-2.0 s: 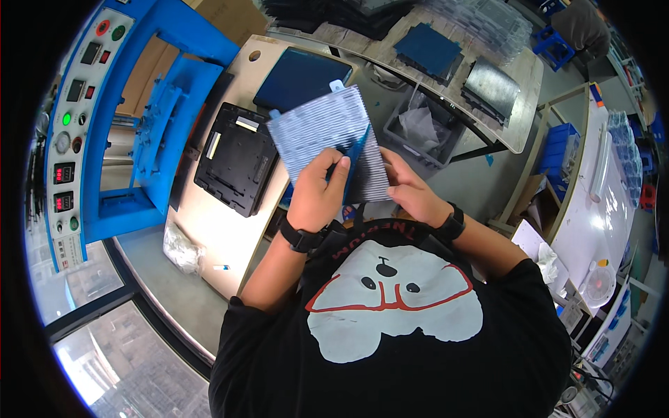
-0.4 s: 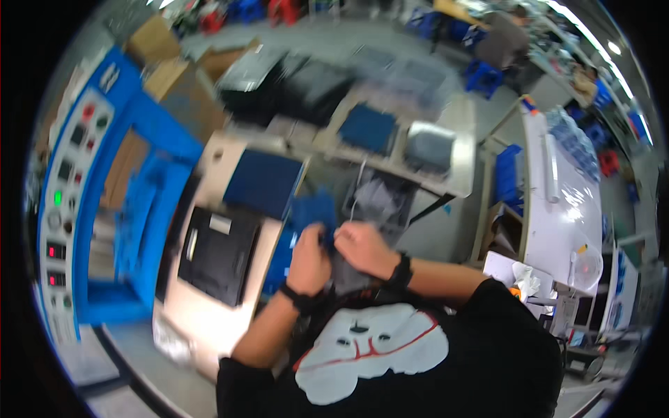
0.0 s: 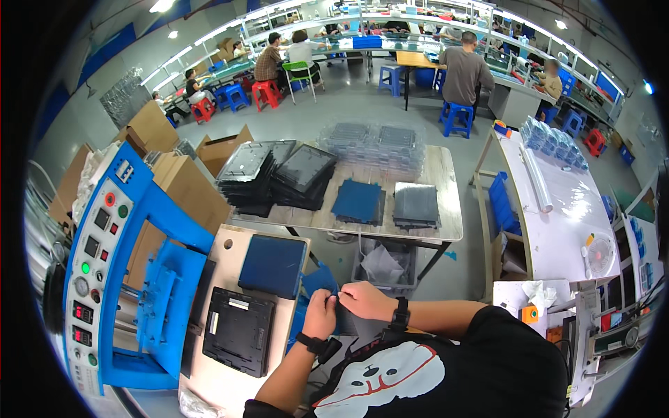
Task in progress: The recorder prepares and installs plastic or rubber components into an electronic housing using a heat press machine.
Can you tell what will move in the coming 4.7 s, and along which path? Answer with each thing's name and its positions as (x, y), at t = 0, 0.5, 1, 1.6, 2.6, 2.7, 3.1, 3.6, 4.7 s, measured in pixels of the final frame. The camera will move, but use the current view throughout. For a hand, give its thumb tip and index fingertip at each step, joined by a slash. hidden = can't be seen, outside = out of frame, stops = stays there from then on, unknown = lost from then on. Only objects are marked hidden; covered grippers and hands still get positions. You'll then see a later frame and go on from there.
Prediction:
small gray ribbed sheet: (345, 316) (341, 312) (333, 310) (336, 304) (340, 301) (346, 300) (376, 301) (402, 301) (295, 269)
small blue protective film: (321, 283) (317, 281) (312, 291) (316, 292) (321, 302) (325, 303) (346, 313) (364, 334) hidden
left hand: (333, 298)/(330, 295) (331, 286)/(327, 289) (323, 290)/(321, 297) (323, 288)/(320, 287) (308, 283)/(308, 295) (309, 285)/(309, 297) (319, 300)/(322, 313) (334, 331)/(341, 339) (311, 352)/(309, 354)
right hand: (340, 296)/(348, 298) (339, 293)/(347, 295) (343, 296)/(349, 298) (343, 296)/(353, 298) (362, 290)/(369, 298) (368, 289)/(374, 297) (400, 283)/(404, 292) (420, 276)/(425, 281) (323, 251)/(322, 256)

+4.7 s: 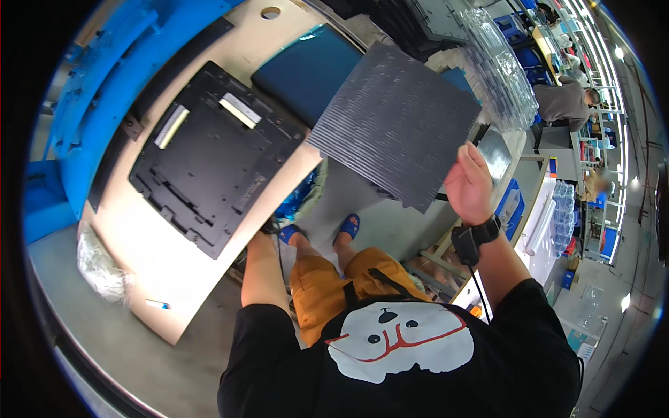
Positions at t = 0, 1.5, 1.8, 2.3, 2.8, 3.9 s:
small gray ribbed sheet: (395, 125) (214, 158) (218, 154) (219, 153) (216, 154) (214, 156)
left hand: (267, 206)/(261, 204) (330, 302)/(334, 302) (255, 262)/(250, 261) (221, 231)/(200, 216) (224, 231)/(210, 213) (170, 189)/(159, 172)
right hand: (467, 148)/(464, 155) (180, 136)/(180, 129) (185, 131)/(178, 124) (186, 129)/(177, 123) (182, 123)/(171, 108) (238, 94)/(219, 91)

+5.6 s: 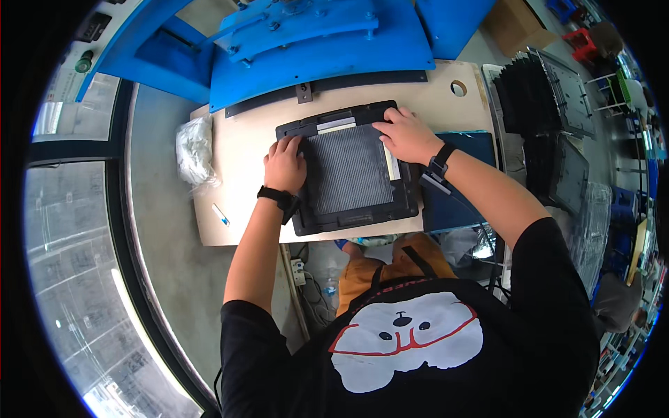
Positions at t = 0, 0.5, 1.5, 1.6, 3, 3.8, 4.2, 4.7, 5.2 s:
small gray ribbed sheet: (350, 168) (350, 172) (340, 175) (341, 175) (337, 162) stops
large dark ribbed sheet: (458, 188) (458, 188) (458, 188) (458, 188) (450, 171) (441, 169) (460, 174) (486, 168) (389, 229)
large blue protective film: (458, 188) (458, 188) (458, 188) (458, 188) (450, 171) (441, 169) (460, 174) (486, 168) (389, 229)
left hand: (301, 155)/(298, 137) (337, 128)/(327, 113) (332, 131)/(328, 117) (331, 131)/(327, 117) (410, 234)/(407, 221) (420, 219)/(410, 213) (444, 217)/(444, 215) (460, 264)/(464, 245) (278, 272)/(288, 255)
right hand: (384, 135)/(378, 126) (373, 120)/(375, 113) (372, 118)/(369, 114) (371, 118)/(368, 114) (490, 206)/(497, 201) (481, 205)/(485, 198) (511, 203)/(505, 196) (501, 253)/(498, 240) (424, 295)/(422, 278)

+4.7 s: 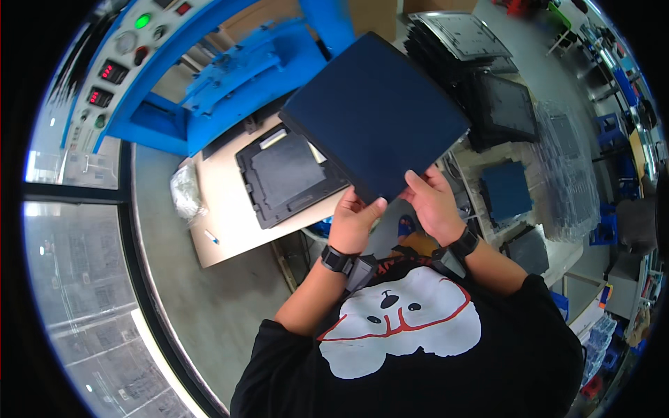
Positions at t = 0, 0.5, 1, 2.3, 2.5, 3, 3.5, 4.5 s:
large dark ribbed sheet: (374, 117) (314, 183) (273, 212) (201, 274) (215, 275) (226, 266) (183, 237) (276, 194)
large blue protective film: (374, 117) (314, 183) (275, 208) (371, 235) (360, 233) hidden hidden hidden
left hand: (377, 199)/(374, 182) (226, 230)/(231, 217) (250, 270)/(247, 255) (170, 322)/(169, 317) (179, 329)/(178, 322) (190, 324)/(189, 318) (179, 290)/(170, 278) (265, 255)/(268, 246)
right hand: (410, 175)/(405, 165) (357, 239)/(354, 227) (238, 270)/(244, 258) (386, 244)/(390, 243) (374, 222)/(377, 221) (384, 206)/(384, 202) (253, 243)/(262, 262) (276, 242)/(277, 252)

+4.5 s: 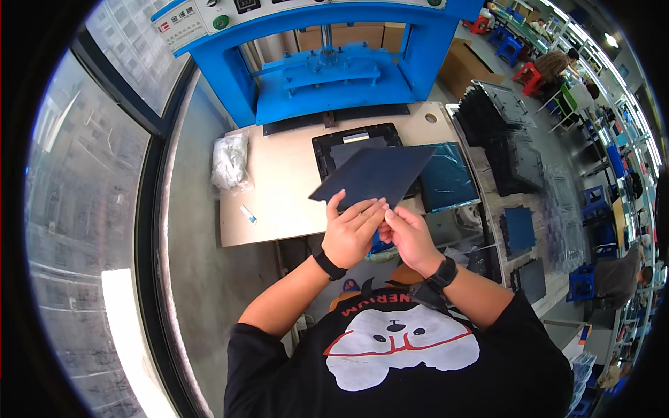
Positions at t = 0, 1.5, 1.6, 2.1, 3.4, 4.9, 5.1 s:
large dark ribbed sheet: (374, 178) (362, 172) stops
black plastic housing cover: (350, 148) (350, 148) (350, 148) (350, 148) (350, 148) (350, 148) (356, 165)
left hand: (369, 223)/(385, 210) (335, 213)/(326, 205) (334, 211)/(325, 201) (335, 202)/(331, 178) unknown
right hand: (389, 210)/(384, 222) (408, 194)/(416, 197) (409, 194)/(417, 197) (407, 193)/(417, 198) (374, 192)/(364, 156) (379, 203)/(372, 192) (375, 193)/(370, 183)

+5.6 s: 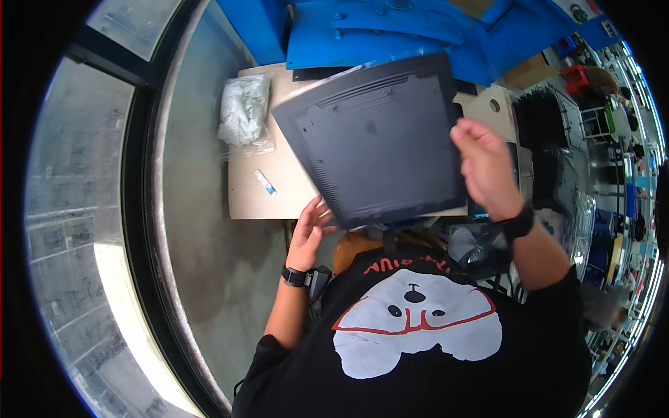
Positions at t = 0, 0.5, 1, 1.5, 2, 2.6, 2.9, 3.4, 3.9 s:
black plastic housing cover: (376, 141) (297, 153) (309, 141) (340, 145) stops
small sheet with blue film: (538, 244) (538, 244) (538, 244) (538, 244) (538, 244) (542, 241) (552, 253) (560, 246) (545, 227)
left hand: (320, 225)/(319, 204) (255, 178)/(243, 158) (268, 144)/(261, 129) (327, 156)/(326, 151) (511, 258)/(521, 257) (531, 253)/(532, 253) (547, 261)/(548, 260) (555, 267)/(556, 266) (534, 264)/(547, 258)
right hand: (455, 128)/(448, 124) (319, 190)/(319, 193) (428, 244)/(426, 242) (496, 280)/(491, 281) (494, 288)/(489, 286) (508, 285)/(502, 282) (550, 264)/(548, 258) (554, 273)/(552, 263) (538, 265)/(536, 252)

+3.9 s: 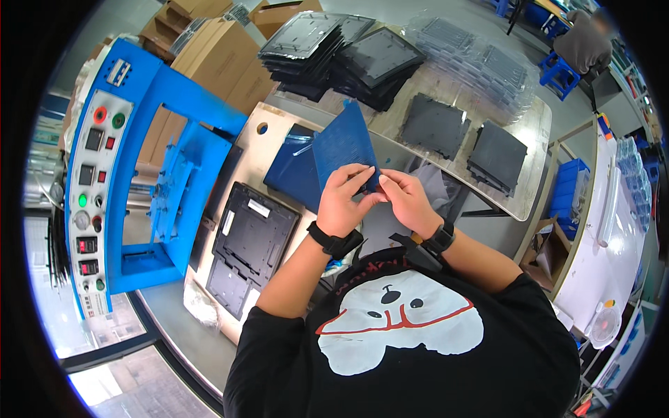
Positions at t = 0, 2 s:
small sheet with blue film: (345, 149) (330, 192)
left hand: (373, 190)/(372, 168) (353, 206)/(350, 203)
right hand: (384, 179)/(371, 174) (367, 217)/(352, 199)

